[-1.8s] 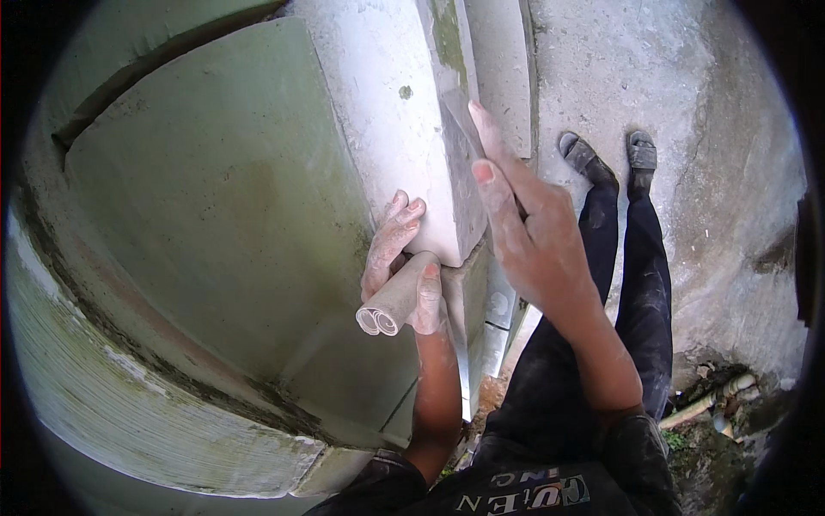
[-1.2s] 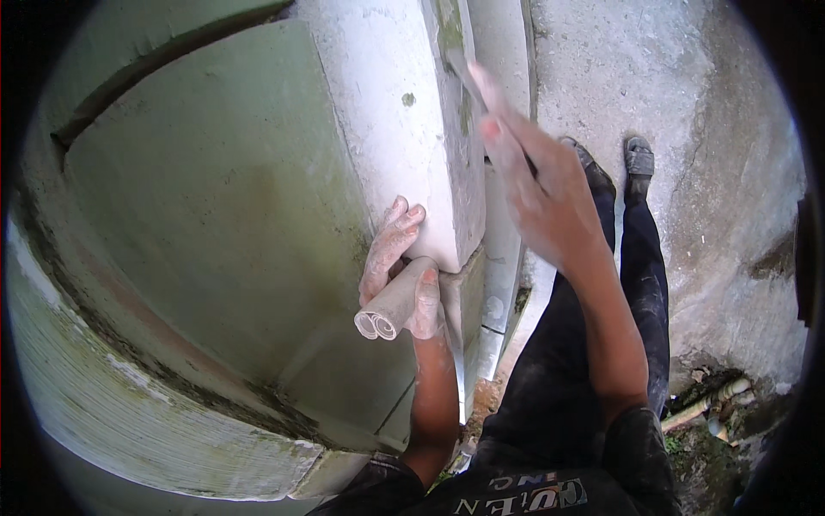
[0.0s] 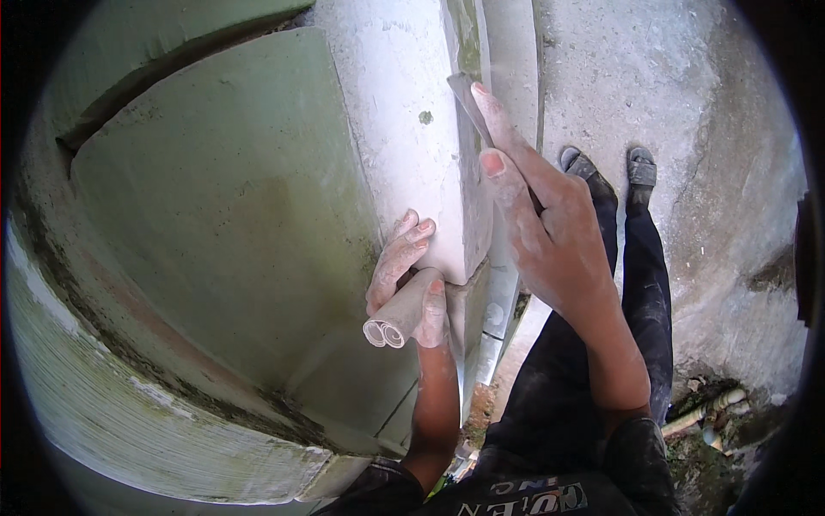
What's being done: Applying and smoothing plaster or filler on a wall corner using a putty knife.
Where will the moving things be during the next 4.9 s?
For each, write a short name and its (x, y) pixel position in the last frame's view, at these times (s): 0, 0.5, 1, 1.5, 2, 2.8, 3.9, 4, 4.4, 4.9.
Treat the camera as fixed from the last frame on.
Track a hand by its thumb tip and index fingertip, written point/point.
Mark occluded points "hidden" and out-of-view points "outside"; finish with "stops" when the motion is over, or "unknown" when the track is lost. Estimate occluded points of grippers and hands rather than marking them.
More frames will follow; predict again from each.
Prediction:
putty knife with black and yellow handle: (495, 150) (494, 186) (502, 135) (487, 170) (499, 145) (568, 207) (524, 197) (524, 191) (516, 183) (524, 180)
rolled sandpaper sheet: (404, 310) (404, 308) (404, 307) (399, 312) (401, 312) (403, 304) (486, 277) (485, 274) (482, 280) (477, 276)
left hand: (435, 282)/(414, 241) (433, 280)/(416, 243) (434, 280)/(411, 240) (432, 281)/(411, 243) (433, 289)/(409, 240) (440, 273)/(419, 235) (525, 263)/(495, 242) (530, 263)/(497, 241) (528, 268)/(493, 235) (518, 275)/(504, 229)
right hand: (484, 180)/(479, 118) (492, 191)/(481, 138) (485, 155)/(483, 99) (481, 191)/(481, 119) (482, 166)/(478, 101) (541, 210)/(544, 153) (478, 170)/(472, 105) (481, 161)/(471, 102) (476, 146)/(473, 96) (477, 154)/(476, 102)

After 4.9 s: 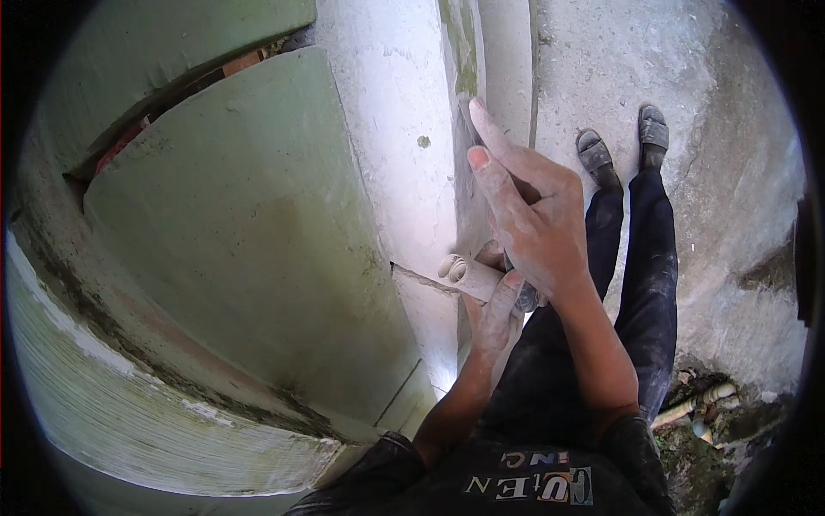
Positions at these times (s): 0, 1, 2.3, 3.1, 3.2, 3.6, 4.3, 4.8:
putty knife with black and yellow handle: (521, 191) (523, 165) (526, 119) (521, 142) (516, 112) (524, 72) (519, 57) (513, 60)
rolled sandpaper sheet: (473, 277) (477, 268) (490, 239) (496, 258) (490, 238) (496, 203) (494, 189) (488, 198)
left hand: (512, 279)/(500, 233) (526, 260)/(510, 234) (545, 224)/(523, 203) (549, 231)/(513, 207) (555, 231)/(521, 204) (559, 189)/(510, 168) (557, 171)/(498, 149) (559, 173)/(514, 152)
right hand: (476, 168)/(477, 115) (477, 140)/(476, 91) (474, 90)/(462, 32) (470, 88)/(453, 25) (469, 65)/(449, 3) (467, 47)/outside (465, 28)/outside (460, 23)/outside

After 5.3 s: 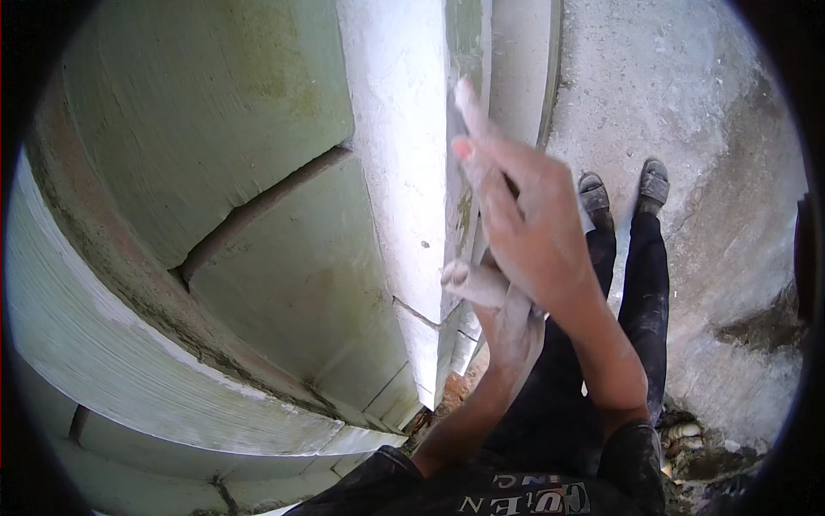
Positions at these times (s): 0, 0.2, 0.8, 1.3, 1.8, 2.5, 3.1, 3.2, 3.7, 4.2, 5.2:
putty knife with black and yellow handle: (511, 186) (510, 143) (540, 174) (556, 285) (519, 295) (482, 312) (483, 325) (485, 316) (502, 260) (496, 267) (487, 299)
rolled sandpaper sheet: (476, 284) (472, 253) (502, 264) (521, 329) (496, 340) (453, 329) (457, 337) (458, 325) (460, 320) (456, 325) (459, 303)
left hand: (523, 268)/(500, 240) (521, 253)/(493, 232) (542, 254)/(523, 224) (549, 337)/(562, 303) (529, 339)/(525, 305) (479, 338)/(484, 300) (488, 330)/(477, 301) (486, 323)/(474, 293) (492, 322)/(477, 295) (490, 325)/(480, 295) (494, 311)/(480, 279)
right hand: (467, 152)/(462, 87) (474, 136)/(467, 80) (506, 138)/(503, 105) (553, 229)/(537, 241) (517, 274)/(519, 240) (467, 259)/(473, 234) (471, 257)/(474, 229) (471, 247)/(474, 221) (469, 249)/(474, 217) (466, 251)/(472, 218) (470, 221)/(478, 183)

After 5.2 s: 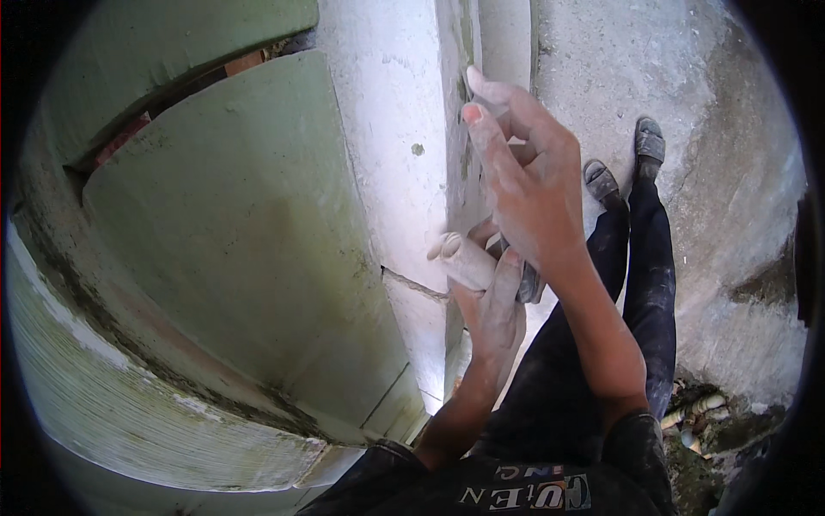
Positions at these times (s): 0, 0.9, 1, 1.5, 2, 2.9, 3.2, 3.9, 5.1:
putty knife with black and yellow handle: (504, 243) (521, 155) (520, 154) (530, 202) (579, 156) (522, 132) (529, 99) (529, 64) (502, 5)
rolled sandpaper sheet: (465, 262) (485, 263) (488, 264) (496, 245) (549, 242) (478, 232) (482, 206) (494, 184) (466, 139)
left hand: (513, 262)/(487, 231) (530, 250)/(488, 225) (530, 250)/(483, 222) (543, 225)/(514, 198) (591, 228)/(563, 190) (525, 227)/(499, 191) (535, 201)/(506, 166) (552, 170)/(513, 137) (534, 142)/(491, 131)
right hand: (468, 127)/(470, 89) (478, 117)/(475, 84) (477, 113)/(472, 80) (483, 97)/(480, 73) (569, 148)/(554, 137) (482, 85)/(478, 23) (482, 42)/outside (479, 6)/outside outside

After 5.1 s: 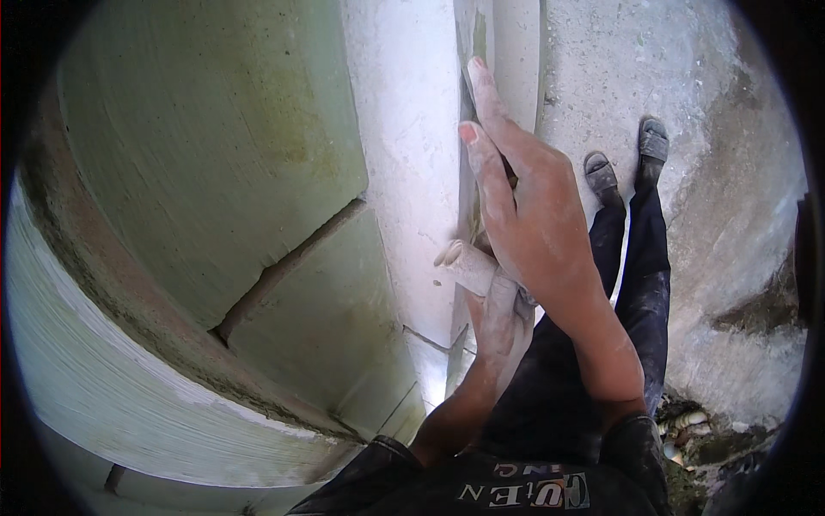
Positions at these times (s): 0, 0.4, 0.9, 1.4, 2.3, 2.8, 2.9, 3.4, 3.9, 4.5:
putty knife with black and yellow handle: (509, 175) (504, 207) (502, 211) (508, 195) (511, 153) (510, 148) (507, 160) (516, 129) (509, 196) (512, 188)
rolled sandpaper sheet: (469, 268) (470, 291) (470, 294) (471, 283) (476, 253) (477, 249) (476, 259) (479, 237) (479, 281) (477, 273)
left hand: (514, 278)/(488, 258) (511, 288)/(488, 260) (517, 296)/(489, 263) (515, 283)/(492, 251) (518, 254)/(497, 224) (523, 246)/(506, 213) (519, 243)/(504, 210) (526, 278)/(499, 242) (517, 276)/(494, 243) (514, 283)/(498, 247)
right hand: (477, 159)/(475, 90) (482, 181)/(481, 117) (482, 185)/(477, 119) (480, 175)/(475, 112) (478, 123)/(476, 59) (478, 119)/(474, 55) (475, 124)/(472, 62) (479, 109)/(476, 47) (483, 154)/(484, 92) (480, 148)/(482, 88)

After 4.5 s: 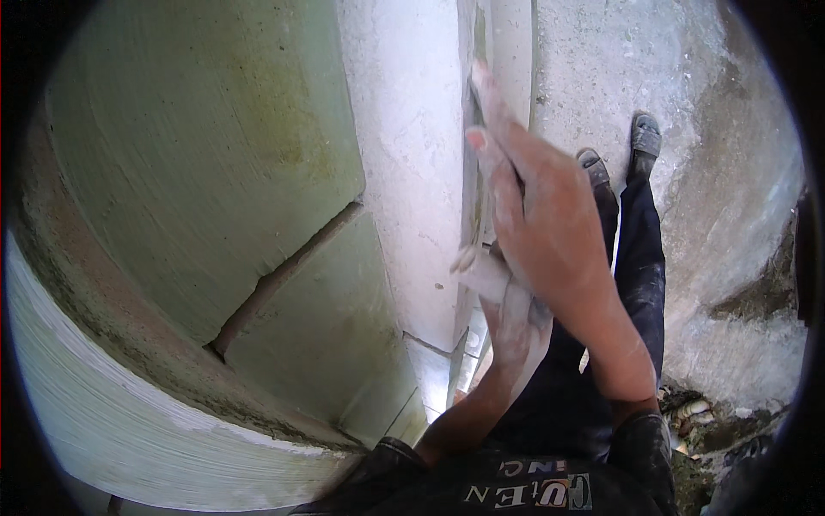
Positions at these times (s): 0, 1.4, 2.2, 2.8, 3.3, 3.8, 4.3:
putty knife with black and yellow handle: (518, 183) (510, 197) (511, 170) (510, 164) (511, 159) (513, 136) (513, 155)
rolled sandpaper sheet: (482, 273) (480, 289) (477, 268) (475, 261) (479, 267) (477, 249) (477, 266)
left hand: (521, 282)/(502, 245) (526, 274)/(500, 247) (516, 272)/(491, 238) (517, 269)/(494, 246) (528, 251)/(498, 220) (530, 253)/(497, 224) (522, 268)/(500, 236)
right hand: (486, 141)/(486, 79) (490, 161)/(485, 96) (482, 145)/(495, 74) (481, 141)/(492, 74) (496, 131)/(488, 63) (491, 117)/(489, 58) (497, 121)/(491, 52)

